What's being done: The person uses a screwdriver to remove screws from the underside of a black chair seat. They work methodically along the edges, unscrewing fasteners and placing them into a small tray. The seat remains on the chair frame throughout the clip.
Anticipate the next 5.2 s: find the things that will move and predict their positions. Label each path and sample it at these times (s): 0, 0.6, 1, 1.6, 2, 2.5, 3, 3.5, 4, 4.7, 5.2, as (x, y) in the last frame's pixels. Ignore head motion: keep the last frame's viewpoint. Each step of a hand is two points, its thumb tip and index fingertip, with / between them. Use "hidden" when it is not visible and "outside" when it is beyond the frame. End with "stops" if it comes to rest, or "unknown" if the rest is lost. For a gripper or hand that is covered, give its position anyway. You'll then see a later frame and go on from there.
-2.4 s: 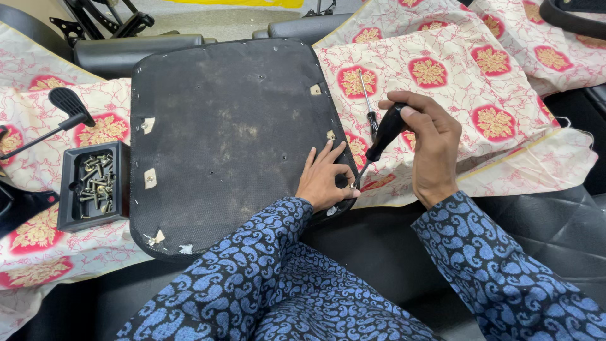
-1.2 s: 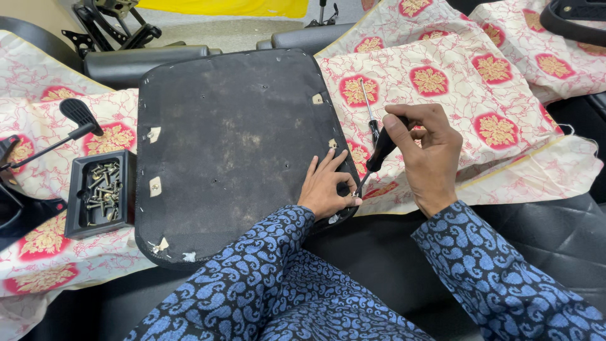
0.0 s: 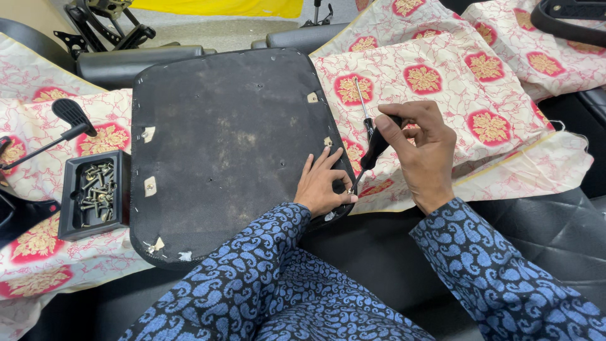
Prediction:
short black-handled screwdriver: (374, 151) (374, 152) (373, 152) (370, 150) (373, 149) (376, 146) (376, 144) (375, 142) (376, 144) (370, 142) (371, 112)
right hand: (382, 121)/(383, 108) (384, 122)/(386, 107) (383, 122)/(386, 109) (386, 123)/(387, 108) (386, 121)/(388, 109) (384, 119)/(386, 106) (385, 123)/(388, 104) (389, 120)/(390, 98) (391, 120)/(387, 105) (379, 122)/(381, 102) (408, 121)/(407, 121)

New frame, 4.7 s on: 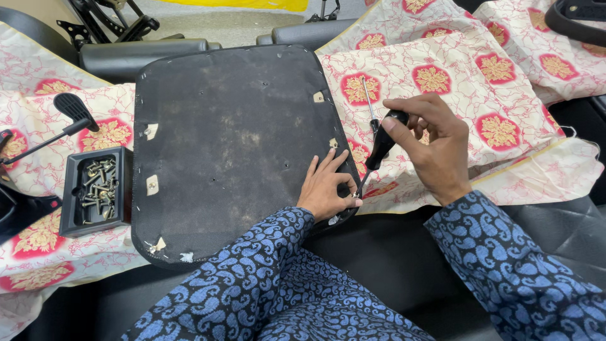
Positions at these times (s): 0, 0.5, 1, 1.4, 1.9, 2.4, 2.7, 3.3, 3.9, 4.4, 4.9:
short black-handled screwdriver: (379, 152) (379, 114) (361, 130) stops
small metal screw: (356, 196) (355, 194) (356, 195) (356, 195) (355, 196) (354, 197) (354, 198) (354, 197) (354, 196) (349, 164) (258, 138)
left hand: (361, 206)/(349, 198) (359, 206)/(351, 196) (361, 207)/(350, 198) (360, 207)/(351, 197) (359, 208)/(349, 191) (358, 208)/(349, 185) (355, 206)/(349, 186) (357, 206)/(348, 188) (361, 208)/(348, 191) (347, 171)/(342, 169) (254, 143)/(252, 142)
right hand: (387, 126)/(390, 106) (415, 123)/(414, 123) (361, 155)/(376, 153) (378, 153)/(375, 162) (350, 194)/(355, 188) (351, 197)/(354, 189) (355, 201)/(347, 193) (353, 198)/(352, 191) (359, 193)/(352, 185) (352, 166)/(349, 156) (343, 149)/(339, 147)

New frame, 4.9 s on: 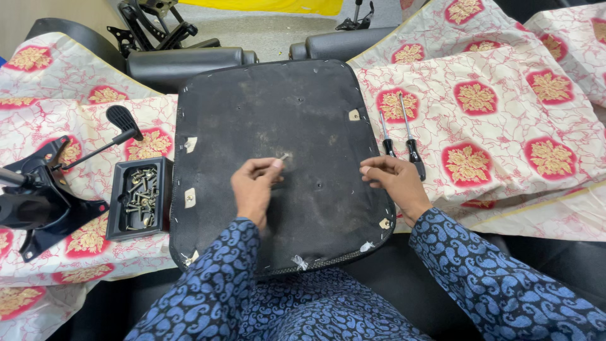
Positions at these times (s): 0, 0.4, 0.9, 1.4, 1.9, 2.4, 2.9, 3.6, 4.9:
short black-handled screwdriver: (387, 142) (387, 142) (387, 142) (387, 142) (389, 143) (380, 86) (237, 116) (225, 127) (221, 119)
small metal screw: (282, 158) (153, 165) (136, 185) hidden hidden hidden hidden hidden hidden
left hand: (278, 163)/(276, 162) (152, 166)/(147, 167) (144, 187)/(124, 185) (252, 176)/(234, 152) (251, 176)/(234, 152) (249, 174)/(230, 151) (238, 175)/(217, 151) (239, 187)/(218, 166) (215, 173)/(176, 155)
right hand: (366, 171)/(362, 168) (351, 180)/(351, 177) (350, 181)/(348, 176) (382, 158)/(382, 155) (388, 166)/(398, 153) (401, 95)/(405, 87) (241, 106)/(241, 79) (227, 131)/(224, 96) (220, 117)/(219, 78)

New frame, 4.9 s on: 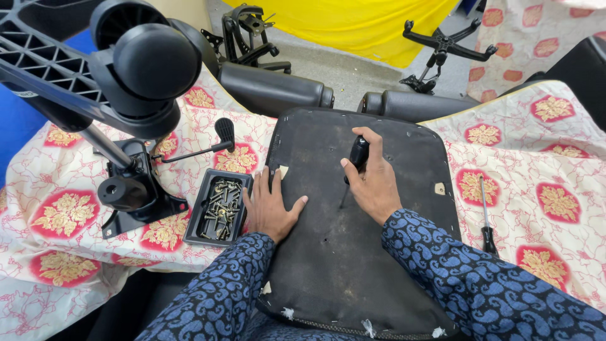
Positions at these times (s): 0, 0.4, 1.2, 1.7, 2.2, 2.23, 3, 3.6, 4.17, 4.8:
short black-handled screwdriver: (354, 168) (316, 155) (294, 144) (294, 142) (283, 144) (282, 144) (290, 143) stops
right hand: (346, 161)/(362, 129) (317, 147)/(336, 120) (292, 141)/(302, 113) (294, 122)/(301, 101) (278, 130)/(275, 106) (277, 129)/(275, 106) (292, 116)/(291, 102) (291, 113)/(288, 97) (298, 115)/(296, 104) (287, 123)/(287, 107)

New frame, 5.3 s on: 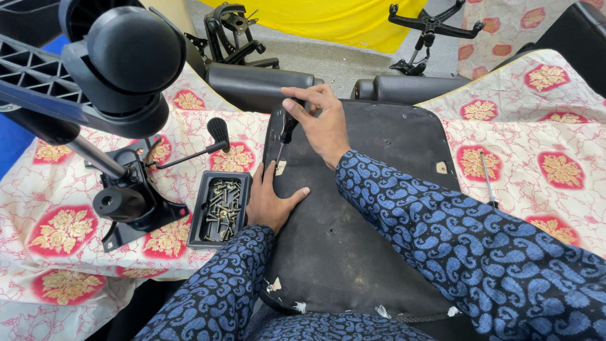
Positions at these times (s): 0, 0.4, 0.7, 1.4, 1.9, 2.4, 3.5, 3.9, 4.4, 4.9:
right hand: (282, 105)/(282, 87) (280, 105)/(276, 94) (276, 105)/(270, 89) (272, 103)/(267, 94) (270, 103)/(269, 91) (272, 104)/(272, 91) (279, 102)/(273, 87) (280, 105)/(279, 88) (280, 100)/(277, 83) (283, 98)/(281, 82)

